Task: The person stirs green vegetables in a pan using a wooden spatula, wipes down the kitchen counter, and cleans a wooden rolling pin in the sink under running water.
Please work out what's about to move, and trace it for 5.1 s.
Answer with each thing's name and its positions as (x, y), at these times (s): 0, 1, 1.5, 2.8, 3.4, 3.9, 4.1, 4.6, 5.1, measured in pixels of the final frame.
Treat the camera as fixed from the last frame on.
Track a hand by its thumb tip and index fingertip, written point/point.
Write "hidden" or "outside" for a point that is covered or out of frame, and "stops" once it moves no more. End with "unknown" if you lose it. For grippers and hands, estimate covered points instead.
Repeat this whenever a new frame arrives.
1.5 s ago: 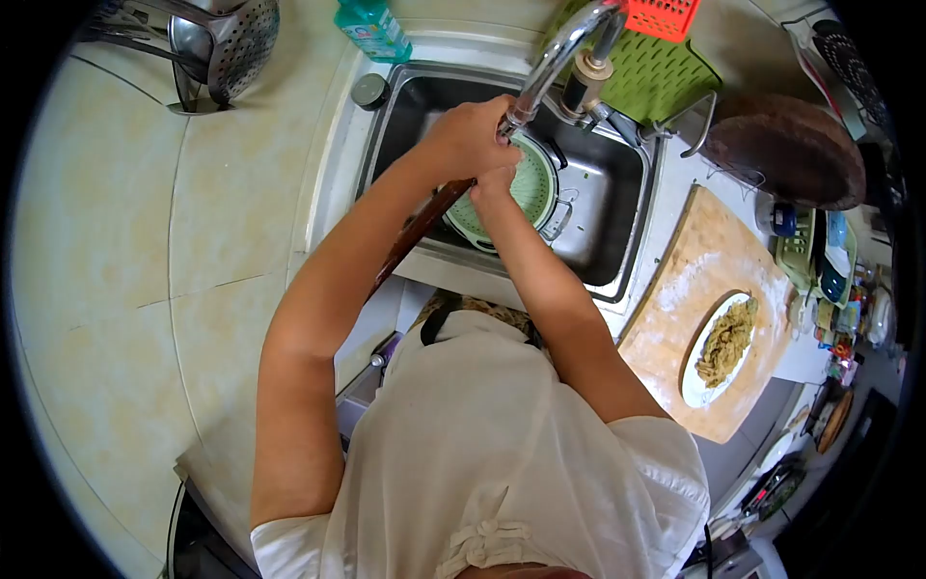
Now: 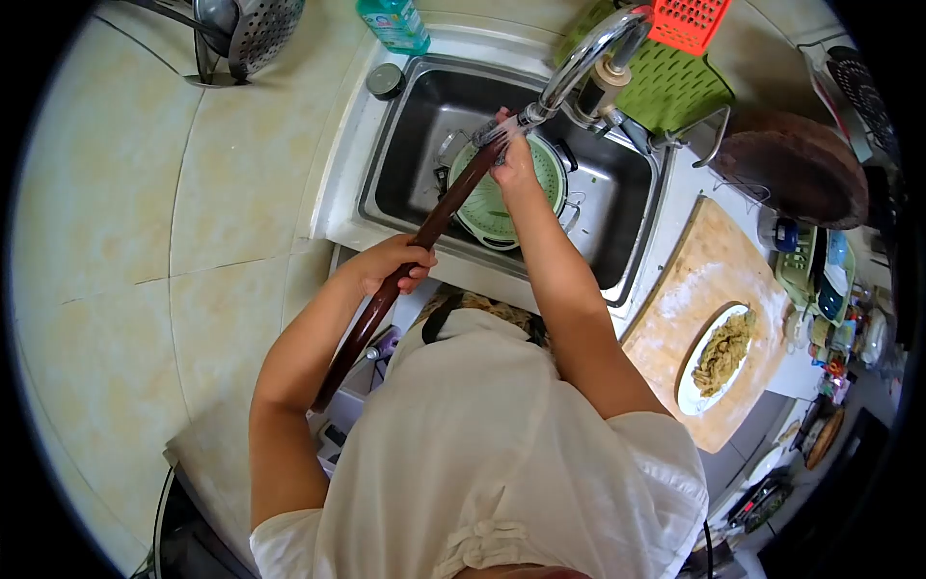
long dark wooden rolling pin: (421, 243) (423, 227) (416, 226) (413, 218) (418, 214) (413, 207) (412, 202) (420, 198) (425, 211)
left hand: (433, 260)/(425, 259) (427, 236)/(417, 226) (417, 236)/(408, 223) (420, 220)/(412, 209) (435, 212)/(423, 201) (427, 199)/(422, 192) (424, 194)/(418, 189) (429, 197)/(424, 187) (435, 220)/(425, 206)
right hand: (497, 120)/(500, 119) (506, 126)/(531, 120) (502, 132)/(512, 128) (448, 176)/(457, 178) (442, 186)/(446, 183) (480, 163)/(478, 153) (470, 173)/(458, 138) (484, 157)/(474, 138) (483, 159)/(484, 155)

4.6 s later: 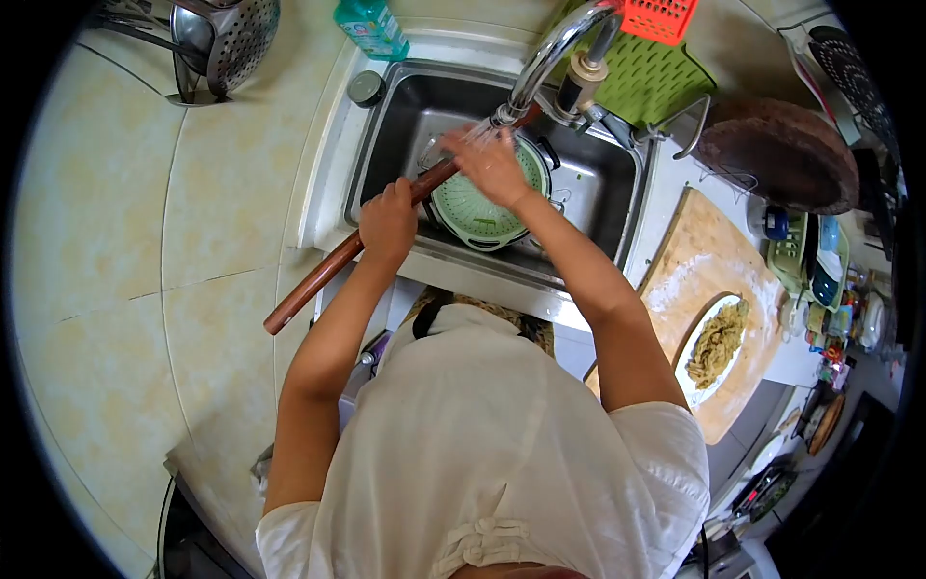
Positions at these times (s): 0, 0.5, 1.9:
long dark wooden rolling pin: (401, 204) (406, 216) (406, 243)
left hand: (410, 203)/(404, 193) (416, 224)/(406, 212) (414, 263)/(405, 264)
right hand: (462, 160)/(451, 142) (462, 162)/(463, 158) (510, 116)/(502, 124)

